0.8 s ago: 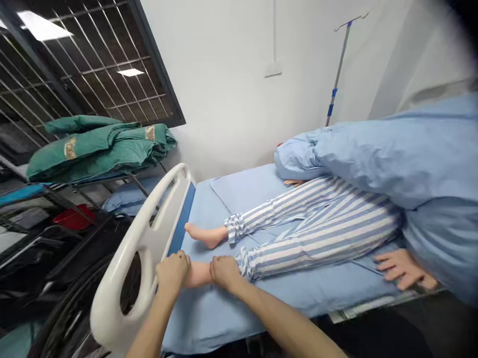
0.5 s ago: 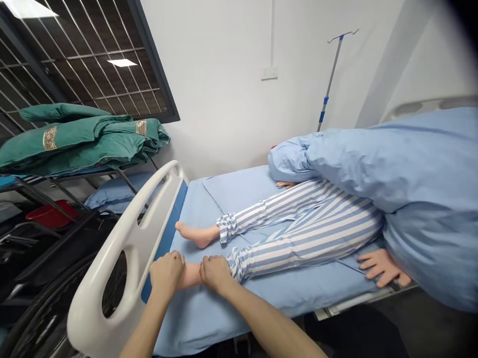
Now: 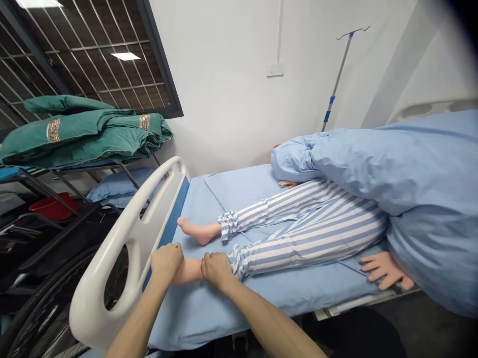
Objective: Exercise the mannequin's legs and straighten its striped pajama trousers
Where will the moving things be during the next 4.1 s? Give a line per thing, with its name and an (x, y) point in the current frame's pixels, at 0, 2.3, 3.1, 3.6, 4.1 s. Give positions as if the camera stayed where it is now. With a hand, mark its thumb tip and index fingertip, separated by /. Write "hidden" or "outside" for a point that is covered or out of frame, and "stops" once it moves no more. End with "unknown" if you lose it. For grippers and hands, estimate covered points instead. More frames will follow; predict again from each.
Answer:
mannequin leg with bare foot: (206, 233) (195, 231) stops
right hand: (203, 261)/(206, 261) (199, 224)/(203, 228) stops

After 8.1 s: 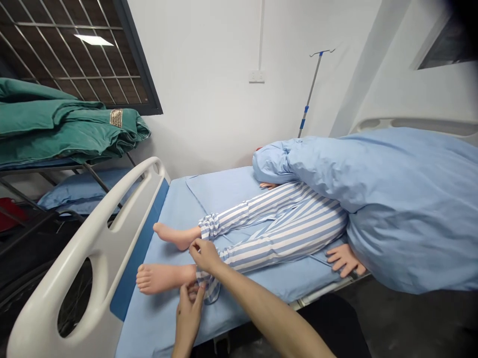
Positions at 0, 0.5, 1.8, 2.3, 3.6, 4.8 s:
left hand: (204, 285)/(199, 287) (202, 281)/(203, 288) (199, 236)/(196, 226) (194, 207)/(199, 212) (230, 198)/(233, 203) (266, 188)/(266, 194)
right hand: (195, 248)/(192, 251) (240, 240)/(241, 242) (240, 242)/(240, 244) (203, 201)/(205, 207) (238, 192)/(241, 197) unknown

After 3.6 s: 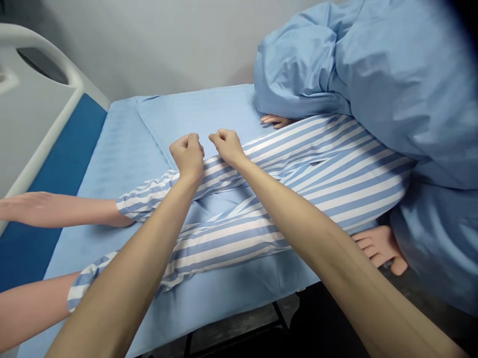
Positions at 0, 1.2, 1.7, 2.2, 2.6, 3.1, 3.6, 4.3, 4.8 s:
blue and white striped pajama trousers: (280, 191) (280, 191) (280, 191) (280, 191) (279, 189) (276, 192) (263, 194) (254, 191) (263, 195)
left hand: (195, 142)/(201, 154) (274, 124)/(271, 135) (218, 136)/(219, 148) unknown

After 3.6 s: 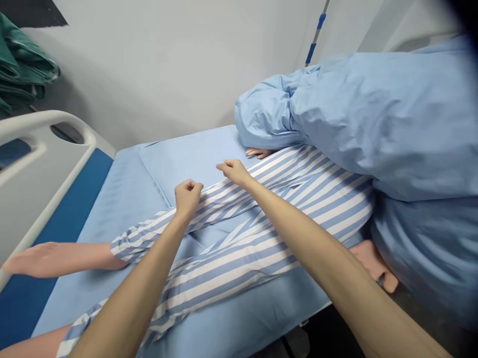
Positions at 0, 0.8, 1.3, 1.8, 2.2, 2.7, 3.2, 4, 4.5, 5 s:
blue and white striped pajama trousers: (254, 222) (248, 218) (257, 221) (261, 222) (261, 221) (259, 221) (266, 216) (248, 224) (256, 224) (255, 222)
left hand: (202, 184)/(199, 190) (246, 164)/(245, 169) (252, 165)/(248, 173) (147, 214)/(144, 226) (130, 216)/(130, 226) (157, 210)/(152, 220) (185, 184)/(181, 193) (232, 165)/(230, 172) (250, 158)/(250, 169) (220, 193)/(221, 203)
right hand: (215, 167)/(223, 174) (257, 146)/(259, 155) (275, 145)/(277, 154) (228, 173)/(236, 179) (125, 210)/(139, 219) (158, 188)/(172, 199) (194, 170)/(197, 185) (238, 141)/(235, 157) unknown

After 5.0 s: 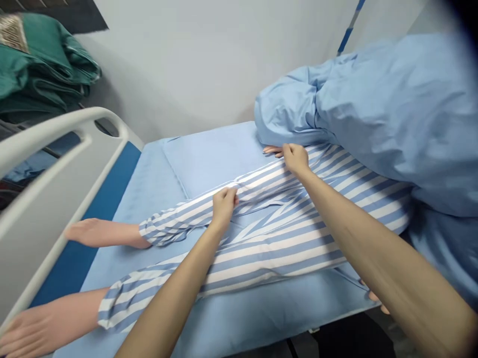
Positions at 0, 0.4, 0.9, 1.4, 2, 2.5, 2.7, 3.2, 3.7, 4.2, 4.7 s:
blue and white striped pajama trousers: (269, 219) (292, 233) (279, 249) (279, 254) (280, 251) (271, 236) (284, 237) (299, 234) (278, 240) (286, 243) (278, 256)
left hand: (237, 188)/(237, 198) (153, 261)/(153, 278) (135, 273)/(136, 289) (151, 277)/(148, 294) (198, 265)/(201, 283) (265, 254)/(262, 274) (296, 254)/(291, 275) (331, 235)/(327, 251) (344, 230)/(341, 244) (168, 274)/(164, 294) (132, 281)/(131, 297)
right hand: (283, 145)/(278, 157) (191, 232)/(202, 248) (148, 265)/(155, 280) (161, 267)/(173, 284) (226, 248)/(236, 266) (282, 237)/(280, 257) (309, 231)/(306, 250) (358, 213)/(361, 234) (362, 207)/(373, 224) (330, 226)/(339, 244) (126, 286)/(139, 302)

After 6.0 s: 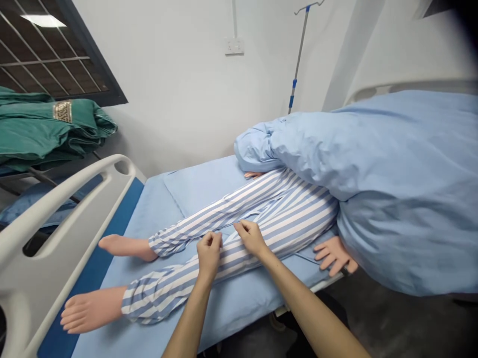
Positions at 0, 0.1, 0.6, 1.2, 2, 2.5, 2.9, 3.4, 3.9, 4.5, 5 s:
blue and white striped pajama trousers: (250, 227) (249, 226) (252, 221) (259, 222) (255, 223) (248, 227) (241, 231) (241, 230) (250, 225) (258, 223) (258, 223)
left hand: (220, 235)/(218, 248) (230, 233)/(228, 245) (267, 222)/(265, 232) (287, 216)/(285, 225) (168, 265)/(165, 276) (160, 269)/(159, 280) (162, 258)/(162, 271) (188, 251)/(187, 266) (221, 239)/(220, 253) (264, 222)/(264, 233) (286, 219)/(284, 227)
right hand: (237, 223)/(247, 233) (245, 217)/(252, 228) (271, 205)/(276, 217) (300, 193)/(308, 205) (281, 211)/(285, 218) (156, 268)/(166, 276) (169, 250)/(177, 261) (200, 239)/(209, 250) (239, 221)/(245, 233) (278, 207)/(283, 220) (295, 194)/(301, 206)

